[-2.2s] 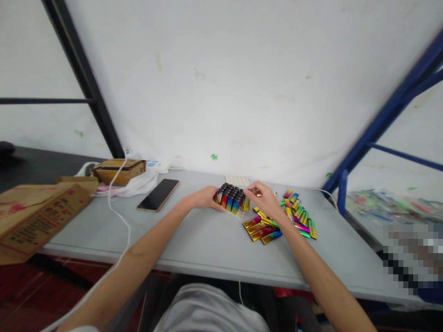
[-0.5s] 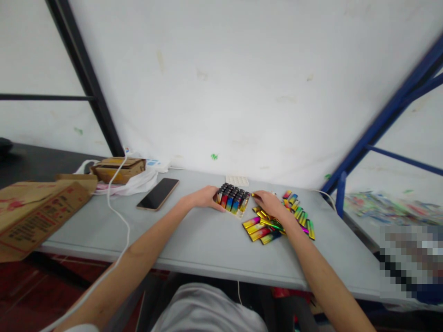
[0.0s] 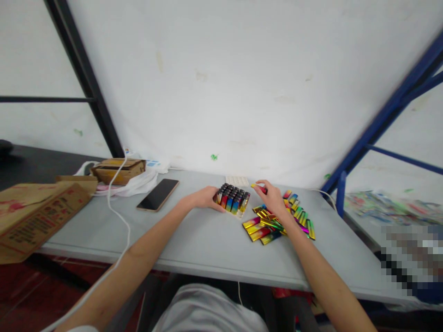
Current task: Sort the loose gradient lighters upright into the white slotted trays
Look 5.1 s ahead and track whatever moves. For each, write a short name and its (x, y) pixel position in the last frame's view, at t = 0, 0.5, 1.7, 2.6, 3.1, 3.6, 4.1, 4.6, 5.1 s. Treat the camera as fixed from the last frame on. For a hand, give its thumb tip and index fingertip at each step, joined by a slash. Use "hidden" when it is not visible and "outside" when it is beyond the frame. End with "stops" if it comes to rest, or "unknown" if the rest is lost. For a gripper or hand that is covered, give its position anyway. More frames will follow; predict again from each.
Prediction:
red-gold gradient lighter: (259, 187) (260, 187) (253, 193) (242, 204) stops
silver-gold gradient lighter: hidden hidden hidden hidden hidden (271, 191) (259, 190) (261, 192) (257, 189)
right hand: (255, 186)/(255, 184) (259, 180)/(254, 185) (245, 189)/(249, 197) (241, 201)/(243, 201) (254, 185)/(253, 186) (270, 194)/(268, 192) (257, 182)/(256, 184) (257, 182)/(262, 196) (257, 178)/(251, 192)

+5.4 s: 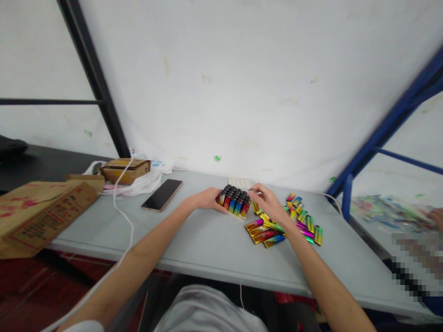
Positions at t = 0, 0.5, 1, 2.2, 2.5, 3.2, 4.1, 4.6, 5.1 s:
white slotted tray full of lighters: (235, 203) (235, 203) (234, 202) (243, 188) (245, 182) stops
white slotted tray: (240, 183) (240, 183) (240, 183) (274, 167) (243, 191) (240, 202) stops
silver-gold gradient lighter: (255, 200) (245, 210) (244, 211) hidden hidden hidden hidden hidden hidden
blue-gold gradient lighter: hidden hidden hidden hidden hidden hidden (294, 195) (283, 190) hidden
left hand: (228, 214)/(225, 202) (227, 214)/(224, 202) (228, 214)/(225, 202) (240, 198)/(233, 189) unknown
right hand: (249, 192)/(250, 196) (244, 205)/(249, 205) (243, 212)/(251, 210) (276, 180)/(276, 181) (255, 202)/(255, 204) (295, 187)/(290, 190) (298, 196)/(297, 191) (285, 178)/(281, 188) unknown

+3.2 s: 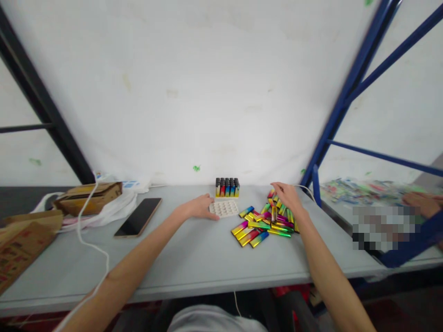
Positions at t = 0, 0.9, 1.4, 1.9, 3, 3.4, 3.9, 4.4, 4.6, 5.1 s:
blue-gold gradient lighter: hidden (274, 192) (261, 189) hidden (223, 197) (212, 201) stops
red-gold gradient lighter: hidden (267, 193) (267, 193) (267, 193) (267, 193) (267, 193) (267, 193) (270, 190) (262, 186) (241, 194)
right hand: (273, 185)/(270, 188) (278, 192)/(277, 187) (263, 178)/(261, 188) unknown

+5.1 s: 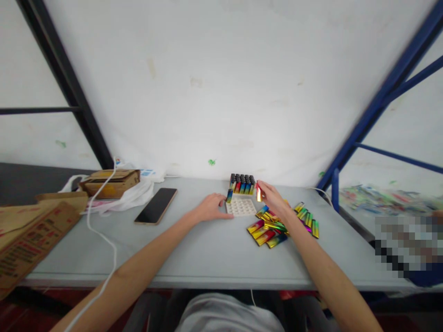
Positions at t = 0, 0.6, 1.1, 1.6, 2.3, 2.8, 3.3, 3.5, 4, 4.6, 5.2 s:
red-gold gradient lighter: (259, 192) (256, 195) (249, 194) (238, 199) (231, 198) stops
blue-gold gradient lighter: (262, 211) (262, 211) (262, 211) (262, 211) (262, 211) (262, 211) (259, 203) (259, 201) (255, 191) (253, 193) (241, 201)
right hand: (259, 182)/(256, 189) (247, 189)/(253, 201) (242, 192)/(245, 199) (232, 198)/(236, 203) (236, 195)/(239, 197) (254, 201)/(258, 199) (255, 203)/(256, 200) (252, 194)/(257, 200) (249, 185)/(251, 195) (246, 189)/(249, 197) (234, 199)/(237, 205)

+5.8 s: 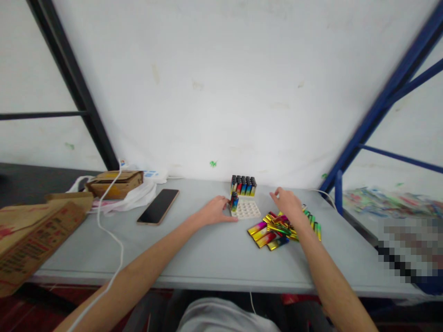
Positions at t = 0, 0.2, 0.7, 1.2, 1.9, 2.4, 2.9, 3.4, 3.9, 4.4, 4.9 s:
silver-gold gradient lighter: hidden (290, 213) (277, 199) (261, 193) (257, 193) (259, 195) (246, 206) (235, 208) stops
red-gold gradient lighter: hidden hidden hidden (289, 206) (289, 206) (289, 206) (289, 206) (289, 206) (286, 199) (283, 190) (262, 195)
right hand: (272, 193)/(276, 196) (284, 203)/(290, 206) (271, 190)/(273, 197) (258, 191)/(255, 192) (254, 187)/(254, 199) (254, 191)/(259, 203) (241, 197)/(248, 206) (233, 206)/(238, 210) (280, 194)/(284, 195) (280, 190)/(279, 192) (259, 188)/(258, 197)

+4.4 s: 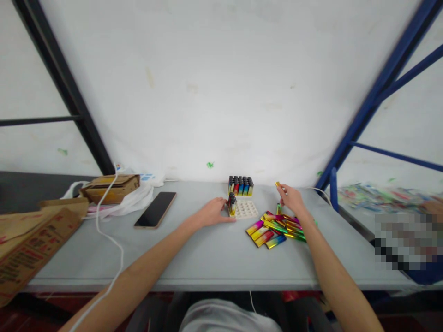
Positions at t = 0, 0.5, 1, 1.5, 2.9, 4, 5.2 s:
red-gold gradient lighter: (280, 189) (259, 194) (254, 195) (256, 197) (232, 212) stops
green-gold gradient lighter: (279, 209) (279, 209) (279, 209) (279, 209) hidden (261, 194) (240, 202)
right hand: (277, 189)/(276, 191) (257, 188)/(256, 196) (247, 190)/(252, 202) (249, 192)/(253, 204) (258, 193)/(261, 199) (254, 190)/(260, 201) (237, 204)/(241, 209)

